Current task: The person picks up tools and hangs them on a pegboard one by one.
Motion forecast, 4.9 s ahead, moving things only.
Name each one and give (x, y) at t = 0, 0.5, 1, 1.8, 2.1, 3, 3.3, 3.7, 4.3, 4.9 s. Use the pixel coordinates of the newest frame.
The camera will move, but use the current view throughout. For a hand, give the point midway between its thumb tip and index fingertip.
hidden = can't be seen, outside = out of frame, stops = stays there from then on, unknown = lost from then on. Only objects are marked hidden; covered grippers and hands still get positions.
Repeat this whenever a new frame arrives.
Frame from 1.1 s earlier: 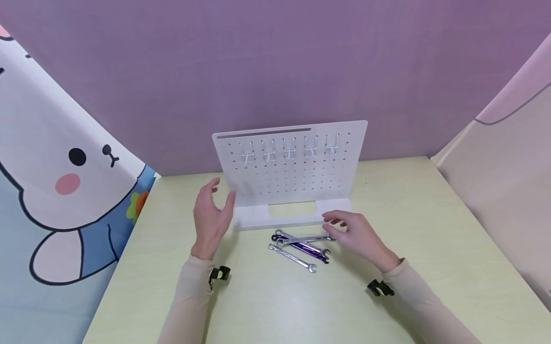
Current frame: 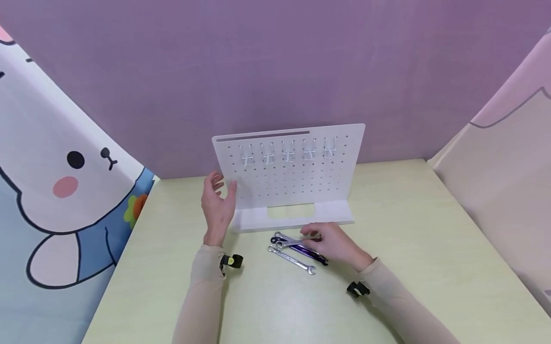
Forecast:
silver combination wrench: (304, 241) (302, 242) (301, 241) (302, 239) (300, 234) (298, 226) (297, 224) (293, 221) (283, 217) (276, 213)
right hand: (299, 239) (299, 242) (300, 244) (299, 243) (297, 238) (293, 226) (291, 222) (287, 219) (278, 212) (270, 206)

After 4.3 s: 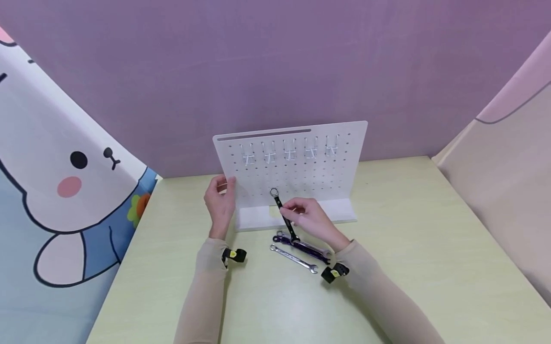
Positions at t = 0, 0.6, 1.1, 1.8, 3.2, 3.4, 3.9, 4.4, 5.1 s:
silver combination wrench: (285, 216) (278, 212) (269, 210) (261, 204) (254, 194) (254, 194) (254, 192) stops
right hand: (279, 211) (272, 205) (264, 202) (255, 195) (249, 185) (248, 184) (249, 181) stops

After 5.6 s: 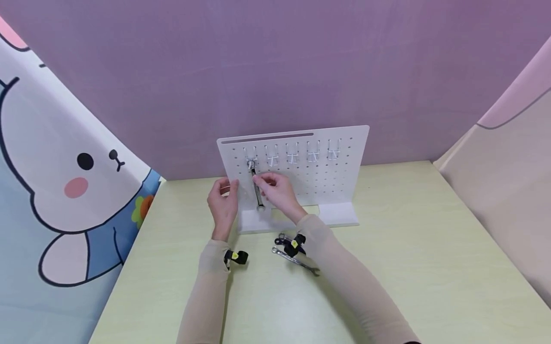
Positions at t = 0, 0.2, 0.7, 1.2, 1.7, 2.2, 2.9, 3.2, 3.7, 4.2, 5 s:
right hand: (252, 178) (252, 179) (254, 181) (254, 181) (256, 183) (264, 191) (267, 205) (268, 211) (272, 224) (282, 236) (297, 246)

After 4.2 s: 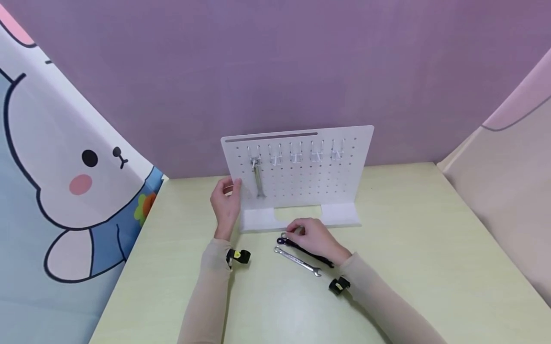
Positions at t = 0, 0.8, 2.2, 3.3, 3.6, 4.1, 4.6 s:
silver combination wrench: (307, 246) (307, 247) (308, 253) (309, 253) (309, 252) (303, 247) (296, 241)
right hand: (284, 236) (299, 246) (301, 254) (302, 251) (300, 247) (298, 243) (290, 235)

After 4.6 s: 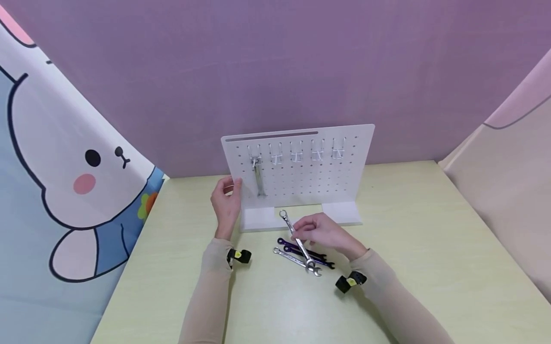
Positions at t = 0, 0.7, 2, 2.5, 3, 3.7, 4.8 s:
silver combination wrench: (297, 240) (295, 230) (288, 214) (287, 208) (284, 207) (282, 201) (280, 193)
right hand: (291, 235) (289, 225) (283, 207) (281, 201) (280, 199) (277, 192) (275, 182)

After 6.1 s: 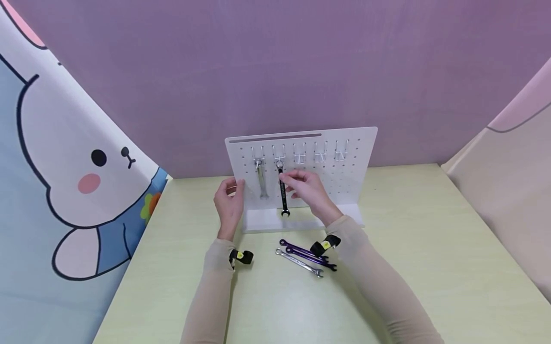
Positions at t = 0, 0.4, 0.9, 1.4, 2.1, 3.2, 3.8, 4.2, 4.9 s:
silver combination wrench: (282, 189) (282, 187) (283, 187) (283, 186) (283, 181) stops
right hand: (279, 177) (279, 175) (279, 174) (279, 172) (280, 171) (281, 175) (282, 176) (285, 178) (287, 192)

